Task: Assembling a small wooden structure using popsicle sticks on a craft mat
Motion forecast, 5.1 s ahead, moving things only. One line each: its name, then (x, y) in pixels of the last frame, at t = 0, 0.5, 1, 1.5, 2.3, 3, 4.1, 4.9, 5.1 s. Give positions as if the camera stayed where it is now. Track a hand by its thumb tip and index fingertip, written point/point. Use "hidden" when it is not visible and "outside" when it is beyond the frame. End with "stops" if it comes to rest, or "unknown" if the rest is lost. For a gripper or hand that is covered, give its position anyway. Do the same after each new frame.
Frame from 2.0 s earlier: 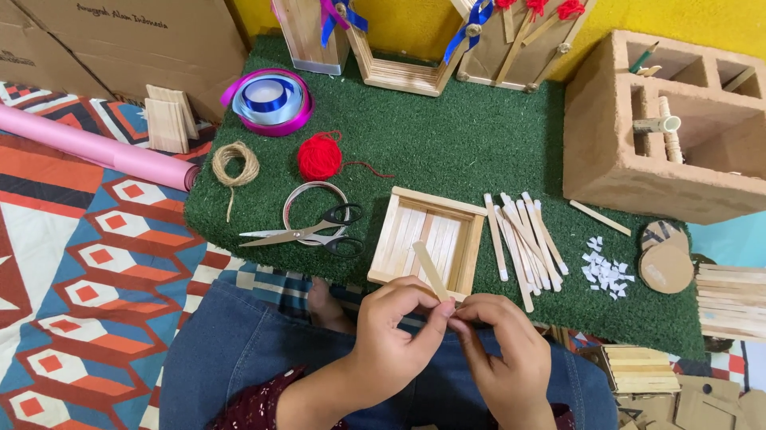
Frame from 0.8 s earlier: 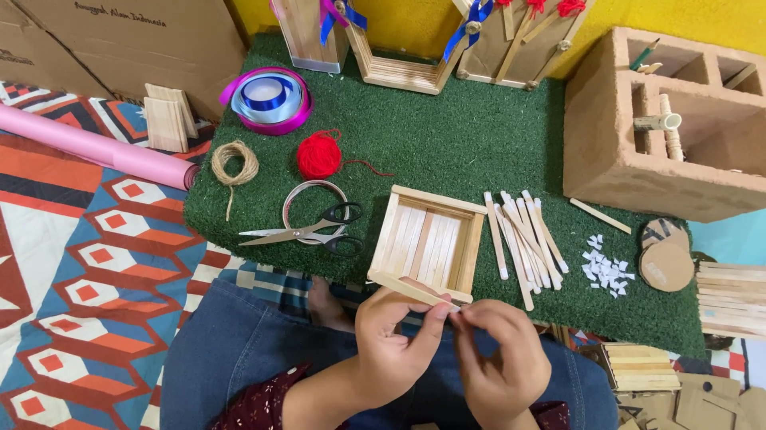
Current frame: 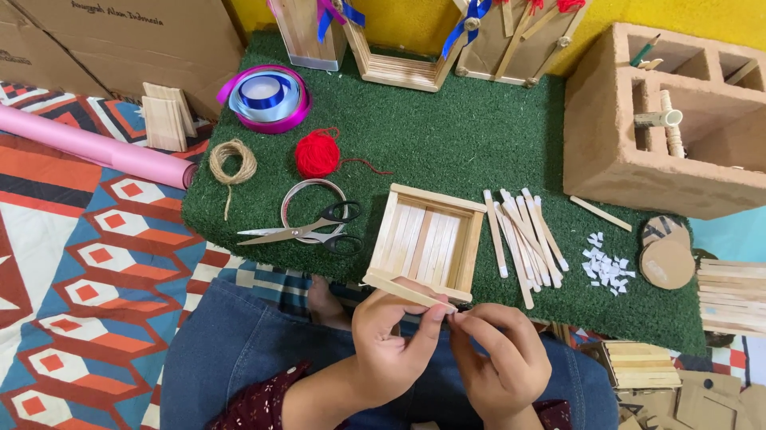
wooden popsicle stick: (409, 294) (393, 284) (398, 295) (402, 312) (402, 316) (434, 261) stops
left hand: (443, 312)/(441, 308) (429, 311)/(421, 313) (440, 314)/(433, 312) (446, 323)/(446, 318) (447, 322)/(453, 316) (444, 304)/(440, 300) (447, 304)/(442, 304) stops
right hand: (451, 323)/(461, 316) (444, 318)/(452, 304) (460, 329)/(466, 320) (441, 327)/(468, 295) (459, 327)/(475, 327) (443, 325)/(454, 307) (449, 323)/(454, 309) (447, 327)/(461, 314) (448, 326)/(455, 313)

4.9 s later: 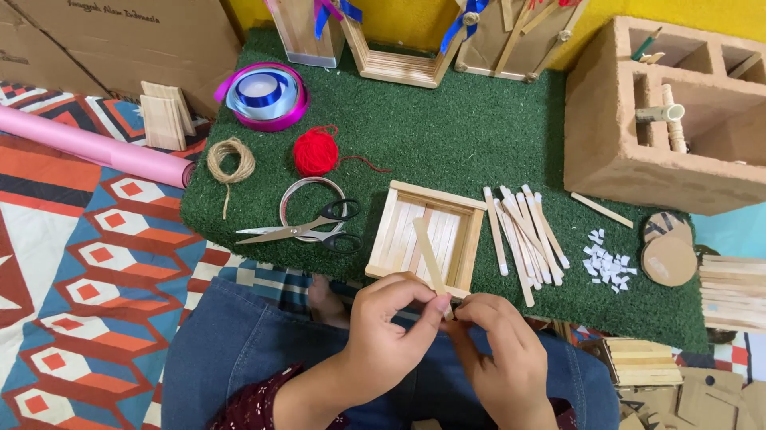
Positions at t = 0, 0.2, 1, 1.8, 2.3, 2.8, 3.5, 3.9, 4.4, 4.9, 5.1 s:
wooden popsicle stick: (432, 265) (435, 262) (431, 270) (427, 278) (436, 279) (427, 285) (434, 281) (428, 281) (426, 289) (419, 288) (420, 288)

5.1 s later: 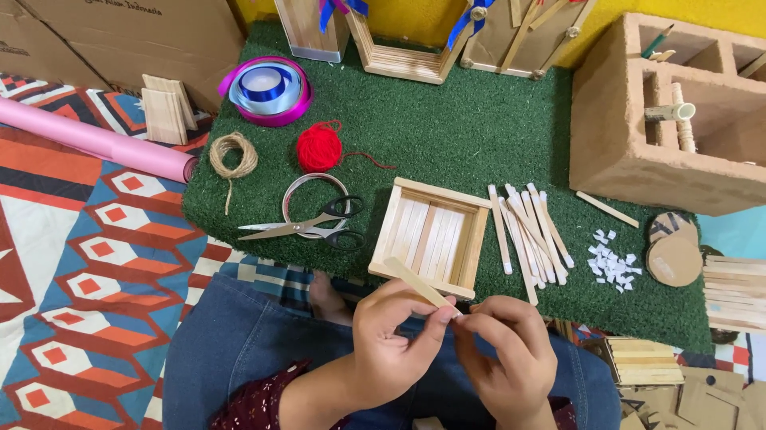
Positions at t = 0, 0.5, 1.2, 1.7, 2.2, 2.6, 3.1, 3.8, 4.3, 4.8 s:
wooden popsicle stick: (424, 288) (433, 291) (441, 283) (430, 267) (374, 227) (374, 183) (430, 196) (433, 189) (436, 193) (442, 193)
small white tape backing scrap: (460, 318) hidden hidden hidden (633, 257) hidden hidden hidden hidden hidden
left hand: (450, 315)/(444, 315) (454, 318)/(451, 316) (462, 320)/(454, 322) (456, 307)/(448, 314) (398, 254)/(396, 252) (390, 202)/(405, 181) (406, 194)/(421, 179) (396, 194)/(405, 162) (399, 195)/(410, 180) (399, 194)/(407, 180)
right hand: (456, 326)/(464, 320) (464, 326)/(472, 314) (462, 316)/(475, 318) (463, 321)/(467, 308) (635, 270)/(643, 265) (646, 272)/(658, 244) (460, 229)/(456, 208) (474, 206)/(468, 195) (473, 208)/(466, 198) (487, 203)/(479, 193)

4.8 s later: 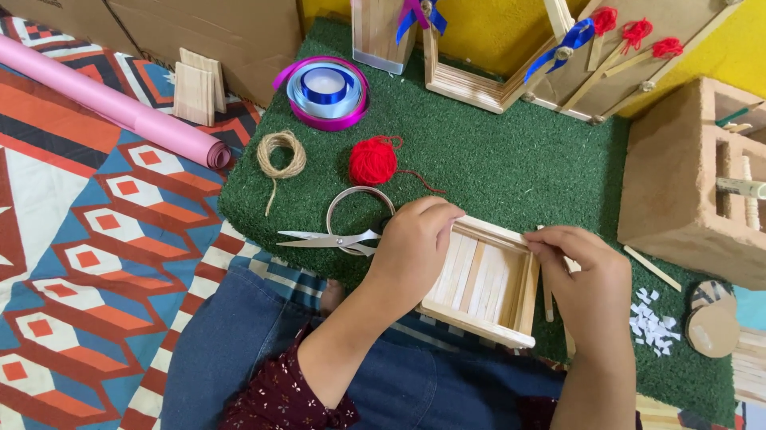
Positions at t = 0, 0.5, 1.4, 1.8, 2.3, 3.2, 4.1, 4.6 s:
left hand: (449, 227)/(461, 214) (435, 226)/(461, 211) (447, 224)/(461, 209) (452, 228)/(463, 218) (454, 227)/(464, 218) (452, 225)/(461, 218) (442, 246)/(464, 220) (448, 247)/(466, 208)
right hand: (538, 248)/(530, 237) (538, 244)/(531, 235) (539, 248)/(531, 237) (541, 261)/(546, 244) (554, 260)/(551, 249) (540, 264)/(541, 255) (544, 292)/(536, 251) (595, 301)/(601, 295)

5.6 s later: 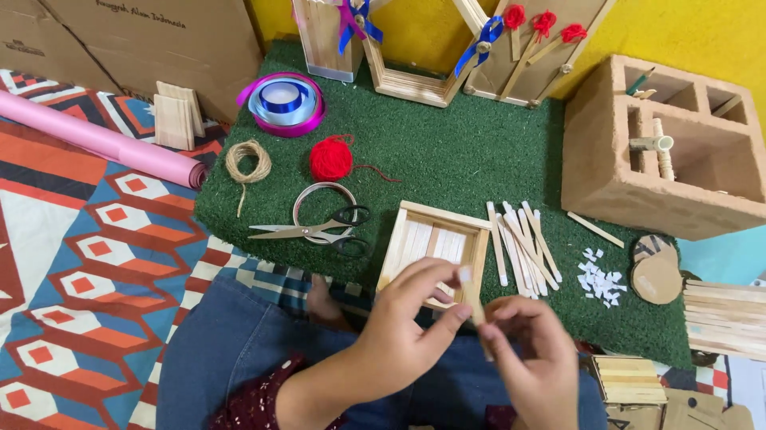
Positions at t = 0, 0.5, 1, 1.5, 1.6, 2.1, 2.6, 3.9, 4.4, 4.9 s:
wooden popsicle stick: (476, 313) (474, 338) (485, 315) stops
left hand: (462, 313)/(466, 272) (473, 330)/(478, 315) (477, 336)/(487, 319) stops
right hand: (482, 335)/(497, 316) (488, 330)/(495, 317) (485, 329)/(494, 319) (488, 330)/(494, 319) (489, 333)/(492, 322) (488, 330)/(494, 317) (490, 331)/(517, 316) (485, 334)/(494, 323) stops

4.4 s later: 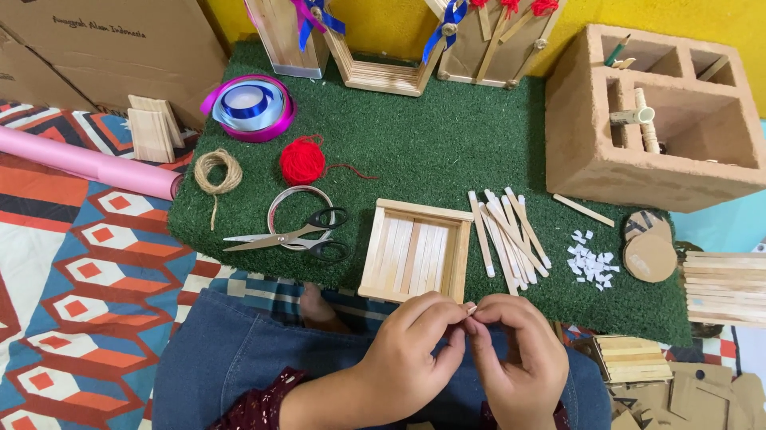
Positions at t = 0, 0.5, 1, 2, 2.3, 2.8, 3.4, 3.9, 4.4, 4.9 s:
wooden popsicle stick: (469, 312) (469, 311) (468, 310) (473, 326) (471, 314) (470, 313) (468, 312) (471, 312) (474, 316) (486, 327)
left hand: (461, 335)/(466, 316) (461, 334)/(469, 316) (460, 334)/(469, 314) (468, 342)/(472, 328) (463, 337)/(468, 318) (462, 336)/(467, 320) (461, 336)/(468, 319) (464, 338)/(468, 317) (465, 337)/(471, 315) (477, 355)/(490, 324)
right hand: (469, 330)/(478, 319) (468, 333)/(474, 319) (467, 330)/(474, 314) (493, 318)/(502, 301) (475, 333)/(482, 317) (473, 327)/(481, 315) (468, 326)/(476, 314) (472, 327)/(485, 315) (479, 329)/(488, 316) (481, 335)/(492, 326)

